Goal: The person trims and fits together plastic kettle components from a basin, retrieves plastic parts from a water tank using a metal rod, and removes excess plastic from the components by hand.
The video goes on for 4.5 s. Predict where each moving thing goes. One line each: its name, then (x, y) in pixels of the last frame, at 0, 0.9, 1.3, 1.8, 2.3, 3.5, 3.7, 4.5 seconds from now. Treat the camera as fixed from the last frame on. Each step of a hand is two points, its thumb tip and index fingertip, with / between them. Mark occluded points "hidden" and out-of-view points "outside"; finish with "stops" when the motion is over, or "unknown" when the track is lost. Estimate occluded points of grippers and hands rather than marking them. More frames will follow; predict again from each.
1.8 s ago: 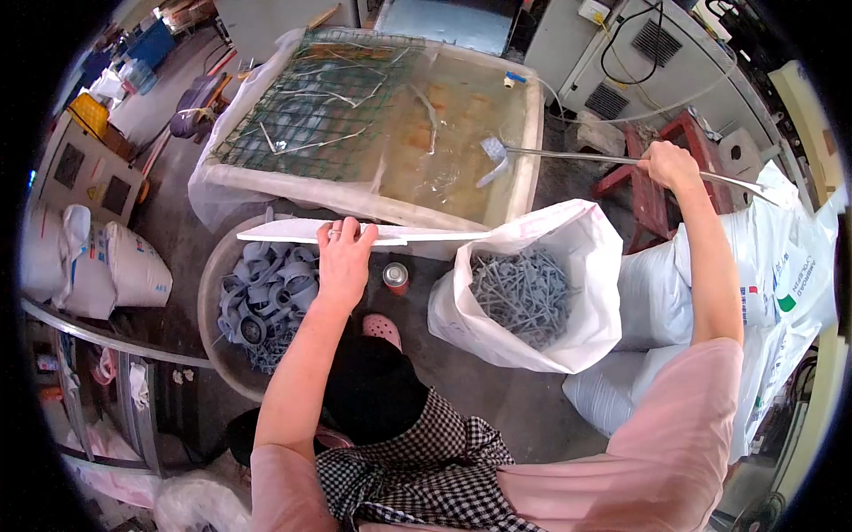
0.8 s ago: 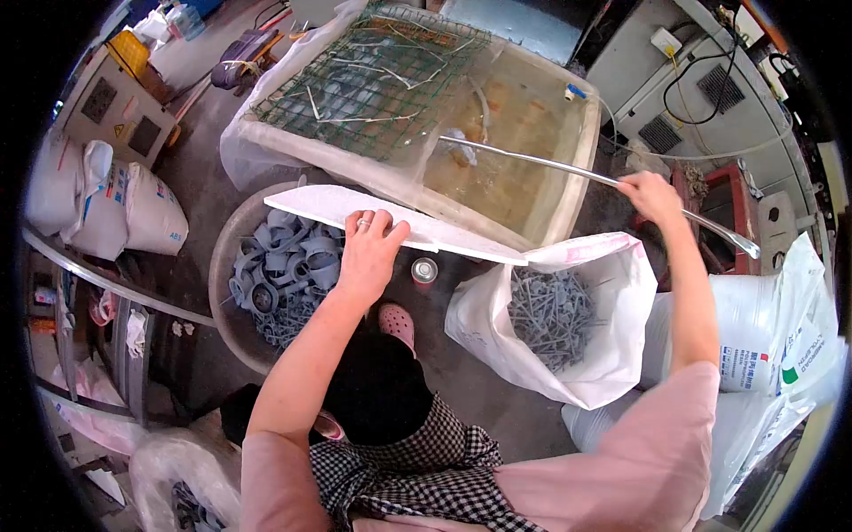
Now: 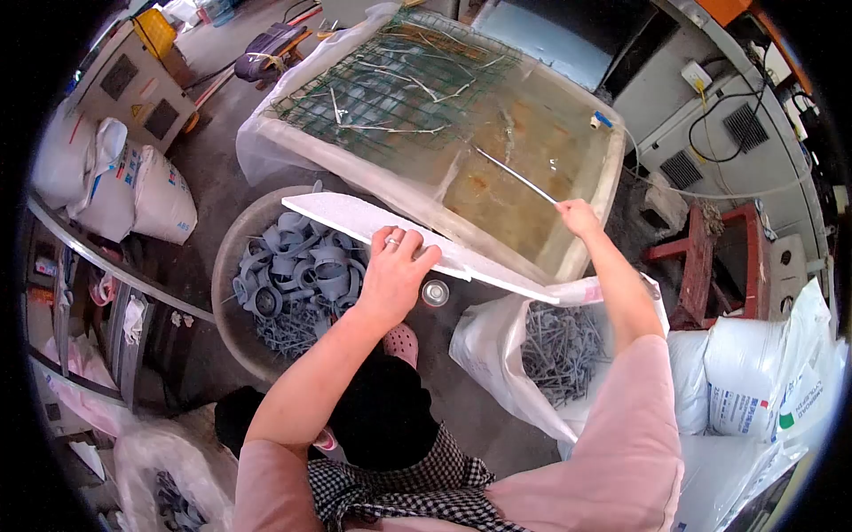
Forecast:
long metal rod: (552, 201) (595, 178) hidden hidden hidden hidden hidden hidden
white foam board: (415, 245) (465, 220) (423, 212) stops
grey kettle collar with handle: hidden hidden (327, 333) (319, 322) (247, 313) (234, 312) (247, 312) (206, 320)
left hand: (424, 263)/(428, 257) (411, 205)/(411, 148) (310, 340)/(291, 329) (318, 308)/(316, 319) (228, 313)/(233, 304) (230, 332)/(214, 329) (232, 325)/(221, 326) (219, 318)/(226, 323)
right hand: (556, 206)/(556, 205) (659, 217)/(658, 211) (574, 203)/(570, 194) (475, 105)/(473, 87) (256, 309)/(248, 281) (247, 300)/(256, 279) (259, 299)/(268, 292) (306, 274)/(307, 273)

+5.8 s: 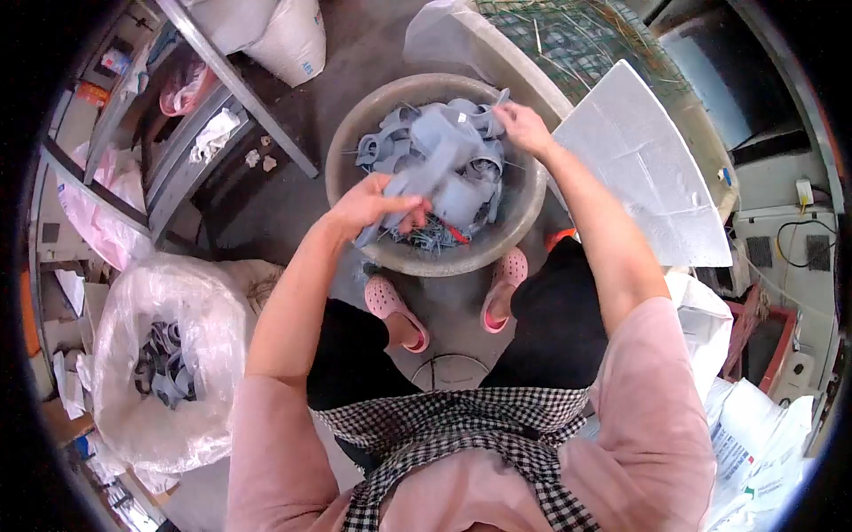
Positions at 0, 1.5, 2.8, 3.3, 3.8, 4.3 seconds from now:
grey kettle collar with handle: (439, 144) (442, 147) (406, 135) (351, 124) (140, 361) hidden
grey kettle collar with handle: (455, 199) (438, 209) (451, 174) (409, 141) (145, 404) hidden
grey kettle collar with handle: hidden hidden hidden hidden (393, 155) (382, 110)
left hand: (423, 201)/(425, 208) (398, 204)/(390, 211) (430, 186)/(415, 190) (382, 144)/(368, 158) (138, 377)/(158, 396) (366, 171)/(334, 133)
right hand: (492, 110)/(493, 111) (496, 107)/(484, 103) (460, 169)/(458, 147) (463, 157)/(477, 148) (396, 164)/(404, 161) (428, 88)/(396, 90)

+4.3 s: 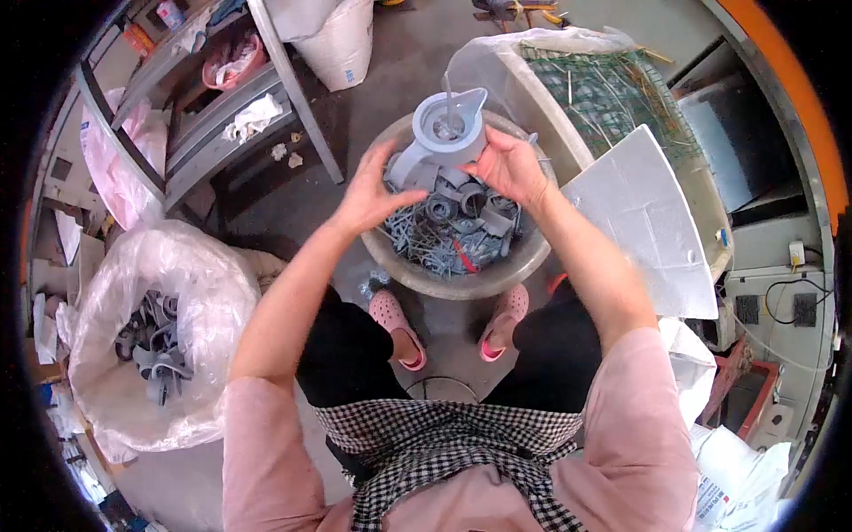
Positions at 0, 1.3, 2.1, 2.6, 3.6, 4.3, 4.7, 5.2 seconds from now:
grey kettle collar with handle: (443, 133) (425, 176) (415, 151) (437, 128) (380, 147) (245, 221) (137, 376) (108, 354)
grey kettle collar with handle: hidden (436, 143) (472, 142) (502, 170) (423, 162) (269, 173) (136, 339) (117, 313)
grey kettle collar with handle: (519, 156) (519, 156) (519, 156) (518, 154) (517, 150) (334, 152) (153, 289) (126, 284)
left hand: (418, 186)/(394, 143) (404, 188)/(400, 185) (455, 167)/(445, 165) (435, 186)/(429, 203) (389, 178)/(377, 189) (333, 223)/(313, 214) (154, 364)/(158, 358) (126, 338)/(127, 337)
right hand: (488, 123)/(459, 118) (443, 167)/(443, 151) (449, 144)/(443, 157) (514, 168)/(496, 152) (510, 154)/(510, 151) (325, 154)/(332, 170) (369, 147)/(364, 161) (472, 167)/(479, 167)

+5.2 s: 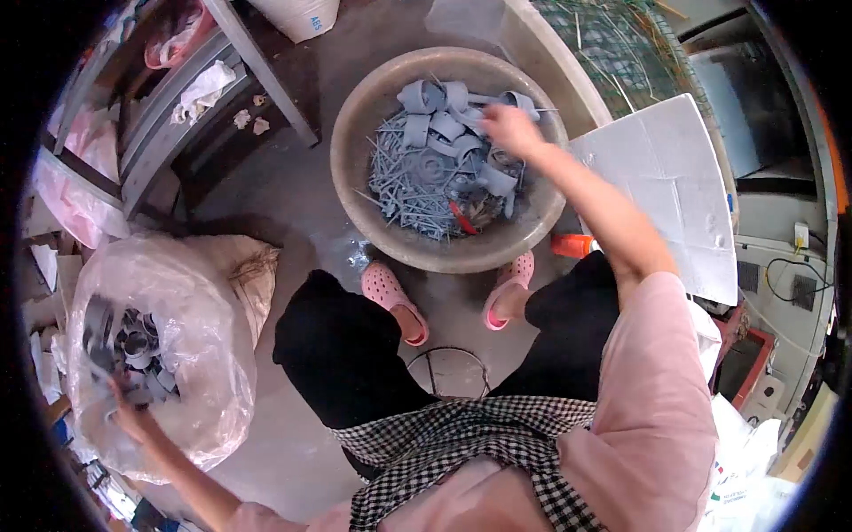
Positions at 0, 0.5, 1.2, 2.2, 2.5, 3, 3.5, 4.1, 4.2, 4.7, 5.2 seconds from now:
grey kettle collar with handle: (104, 406) (171, 409) (193, 413) hidden hidden hidden hidden hidden hidden hidden hidden
grey kettle collar with handle: (100, 356) (125, 334) (170, 377) hidden hidden hidden hidden hidden hidden hidden hidden
grey kettle collar with handle: (100, 323) (121, 287) (173, 351) hidden hidden hidden hidden hidden hidden hidden hidden
grey kettle collar with handle: (482, 122) (261, 141) (168, 326) hidden hidden hidden hidden hidden hidden hidden hidden
grey kettle collar with handle: (519, 106) (519, 106) (519, 106) (518, 76) (492, 105) (500, 153) (468, 142) (402, 90) (397, 79) (472, 98) (456, 89)
grey kettle collar with handle: hidden hidden hidden hidden hidden hidden hidden (480, 139) (512, 142) (523, 176) (502, 165)
left hand: (115, 383)/(116, 378) (178, 363)/(169, 331) (191, 395)/(178, 376) (382, 112)/(378, 80) (447, 120)/(434, 78) (456, 133)/(436, 150) (431, 134)/(422, 137) (397, 103)/(388, 110) (404, 101)/(398, 99) (462, 122)/(445, 129) (458, 118)/(430, 128)
right hand: (477, 124)/(484, 123) (185, 221)/(209, 244) (223, 420)/(217, 379) (536, 92)/(546, 62) (549, 140)/(545, 100) (525, 163)/(498, 124) (480, 142)/(469, 120) (490, 132)/(481, 122) (538, 138)/(498, 121) (548, 173)/(510, 141) (507, 156)/(498, 135)

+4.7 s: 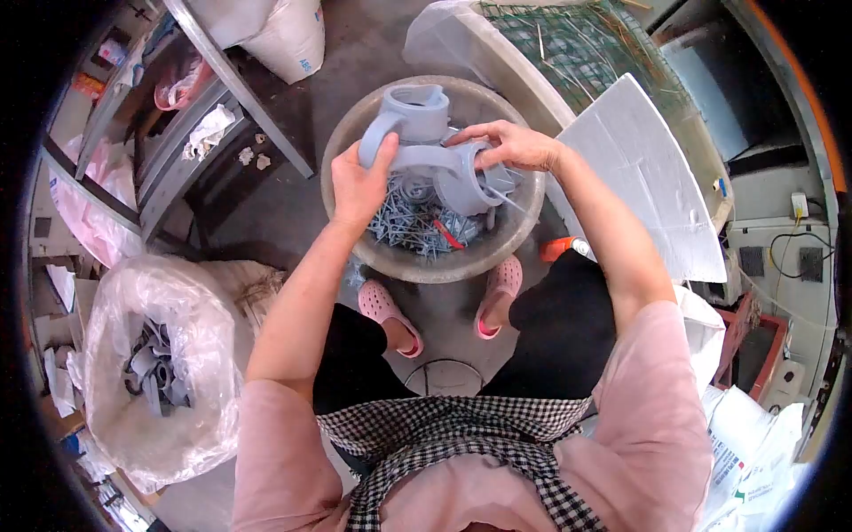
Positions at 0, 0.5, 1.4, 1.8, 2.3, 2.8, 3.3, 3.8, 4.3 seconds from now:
grey kettle collar with handle: (409, 117) (400, 112) (411, 151) (406, 148) (400, 160) (268, 166) (127, 389) hidden hidden
grey kettle collar with handle: (461, 176) (447, 170) (474, 161) (466, 175) (465, 178) (353, 168) (127, 424) hidden hidden
grey kettle collar with handle: hidden hidden hidden hidden hidden hidden (446, 170) (414, 153) (431, 127)
left hand: (395, 137)/(389, 146) (392, 135)/(378, 147) (425, 153)/(442, 165) (445, 188)/(450, 173) (449, 204)/(456, 175) (303, 190)/(308, 182) (99, 400)/(107, 399) (374, 154)/(384, 183) (415, 179)/(412, 181)
right hand: (483, 169)/(451, 148) (456, 164)/(447, 147) (469, 163)/(453, 146) (456, 171)/(441, 155) (450, 179)/(433, 166) (452, 141)/(442, 124) (448, 199)/(451, 196) (428, 151)/(431, 153) (477, 96)/(479, 85)

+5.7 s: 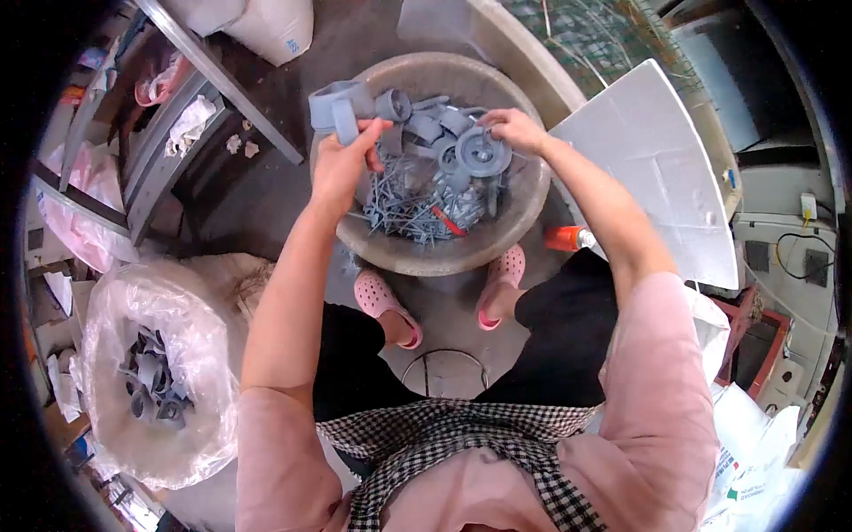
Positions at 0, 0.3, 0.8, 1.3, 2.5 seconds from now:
grey kettle collar with handle: (341, 109) (380, 107) (365, 98) (380, 92) (158, 412)
grey kettle collar with handle: (479, 153) (471, 121) (455, 146) (448, 155) (148, 394)
left hand: (380, 122)/(386, 128) (407, 139)/(411, 126) (402, 141)/(392, 155) (399, 145)/(384, 159) (124, 398)/(136, 419)
right hand: (495, 135)/(480, 123) (498, 107)/(478, 93) (460, 137)/(455, 120) (457, 155)/(445, 133) (444, 219)/(447, 216)

